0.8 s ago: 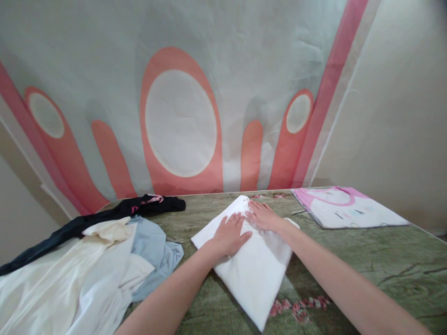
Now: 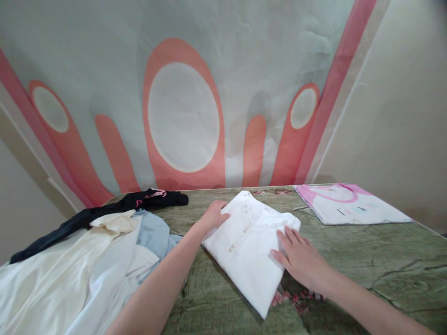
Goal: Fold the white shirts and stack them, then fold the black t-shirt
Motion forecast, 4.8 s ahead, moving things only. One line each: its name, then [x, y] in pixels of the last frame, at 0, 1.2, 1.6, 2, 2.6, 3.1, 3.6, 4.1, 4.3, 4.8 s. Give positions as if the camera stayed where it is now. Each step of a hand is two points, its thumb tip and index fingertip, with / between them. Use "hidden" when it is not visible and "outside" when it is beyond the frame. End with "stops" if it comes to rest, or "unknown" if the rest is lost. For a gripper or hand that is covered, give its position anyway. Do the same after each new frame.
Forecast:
white buttoned shirt: [251, 246] [260, 236] [261, 236] [257, 234] [255, 221] stops
left hand: [228, 215]/[228, 205] [244, 223]/[241, 209] [244, 222]/[241, 209] [241, 219]/[241, 210] [250, 226]/[248, 212] [266, 249]/[259, 223] [266, 249]/[259, 223] [255, 234]/[250, 214] [241, 219]/[236, 203] [230, 207]/[221, 197]
right hand: [273, 251]/[278, 234] [269, 214]/[270, 201] [270, 222]/[270, 207] [270, 259]/[265, 234] [273, 236]/[264, 216] [280, 265]/[268, 235] [284, 275]/[268, 244] [291, 253]/[281, 230] [296, 235]/[289, 227] [298, 235]/[296, 223]

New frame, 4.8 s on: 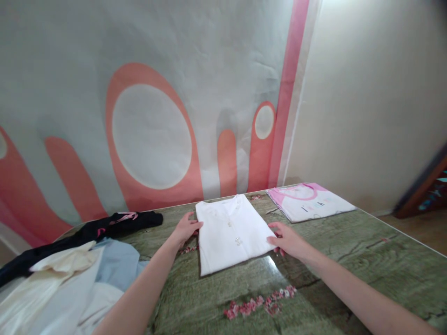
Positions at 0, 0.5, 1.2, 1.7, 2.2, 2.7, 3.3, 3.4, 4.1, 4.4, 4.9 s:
white buttoned shirt: [234, 233] [245, 252] [242, 251] [243, 260] [243, 260] [244, 258] [244, 259] [243, 259] [256, 255] [276, 249] [337, 206]
left hand: [205, 222]/[197, 212] [205, 220]/[193, 211] [209, 217]/[208, 211] [203, 233]/[203, 232] [216, 227]/[211, 226] [207, 231]/[206, 231] [200, 237]/[204, 238] [204, 239]/[209, 240] [220, 243]/[219, 230] [239, 234]/[237, 220] [295, 198]/[288, 182]
right hand: [269, 239]/[268, 228] [280, 241]/[274, 225] [274, 243]/[278, 247] [283, 244]/[286, 248] [291, 250]/[289, 252] [288, 245]/[286, 247] [261, 220]/[265, 226] [256, 219]/[261, 225] [263, 224]/[256, 218] [283, 216]/[273, 208] [348, 184]/[338, 179]

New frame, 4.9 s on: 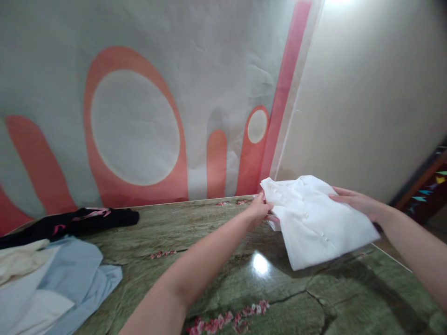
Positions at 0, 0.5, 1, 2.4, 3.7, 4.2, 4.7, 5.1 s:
white buttoned shirt: [316, 220] [301, 216] [302, 218] [302, 218] [269, 220] stops
left hand: [277, 207]/[273, 190] [273, 219]/[273, 206] [290, 250]/[295, 249] [277, 217]/[273, 211] [264, 272]/[266, 256] [205, 280]/[212, 259] [158, 259]/[163, 237] [59, 251]/[44, 235]
right hand: [330, 197]/[321, 191] [325, 211]/[326, 205] [340, 224]/[343, 227] [345, 227]/[347, 225] [260, 207]/[260, 200] [250, 215]/[253, 206] [213, 237]/[215, 225] [213, 239]/[214, 227]

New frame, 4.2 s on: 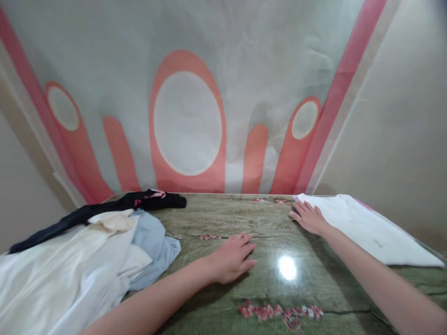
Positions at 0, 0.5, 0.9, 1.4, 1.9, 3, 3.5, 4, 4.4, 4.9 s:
black Pink Panther t-shirt: [112, 206] [112, 206] [112, 206] [113, 209] [117, 209] [225, 253] [266, 239] [276, 216] [275, 218] [274, 227]
left hand: [256, 265]/[259, 247] [212, 237]/[213, 219] [142, 216]/[132, 203] [108, 219]/[107, 219] [122, 208]/[119, 212] [218, 254]/[226, 217] [229, 254]/[229, 249] [189, 201]/[183, 205] [183, 198]/[178, 198] [201, 212]/[203, 209]
right hand: [291, 213]/[293, 204] [252, 228]/[252, 217] stops

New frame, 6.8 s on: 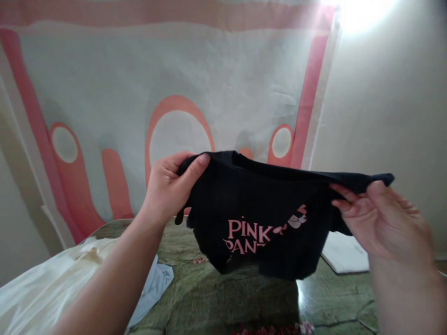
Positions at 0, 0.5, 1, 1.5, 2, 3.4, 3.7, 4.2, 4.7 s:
black Pink Panther t-shirt: [262, 219] [244, 277] [242, 282] [230, 278] [227, 280] [228, 274] [228, 274] [228, 271] [231, 277]
left hand: [205, 161]/[204, 168] [211, 212]/[211, 207] [217, 254]/[214, 239] [215, 260]/[214, 246] unknown
right hand: [367, 184]/[372, 186] [269, 216]/[266, 207] [267, 240]/[276, 247] [257, 241]/[261, 238] [255, 256]/[255, 258] [253, 331]/[247, 320] [254, 322]/[247, 321] [273, 299]/[262, 300] [303, 311]/[281, 304]

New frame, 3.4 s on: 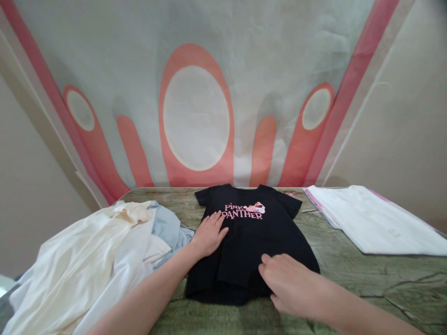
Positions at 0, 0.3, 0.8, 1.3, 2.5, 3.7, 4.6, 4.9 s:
black Pink Panther t-shirt: [248, 242] [249, 242] [249, 239] [252, 245] [250, 248] [250, 238] [244, 184] [276, 184]
left hand: [227, 229]/[225, 217] [235, 252]/[224, 246] [219, 287]/[226, 274] [209, 275]/[216, 273] [216, 306]/[221, 295] [258, 187]/[259, 184] [181, 123]/[199, 121] [156, 112]/[182, 103]
right hand: [276, 292]/[269, 282] [277, 285]/[268, 283] [294, 267]/[282, 267] [329, 282]/[304, 273] [291, 202]/[291, 198] [272, 175]/[266, 174] [304, 184]/[289, 177] [358, 156]/[345, 150]

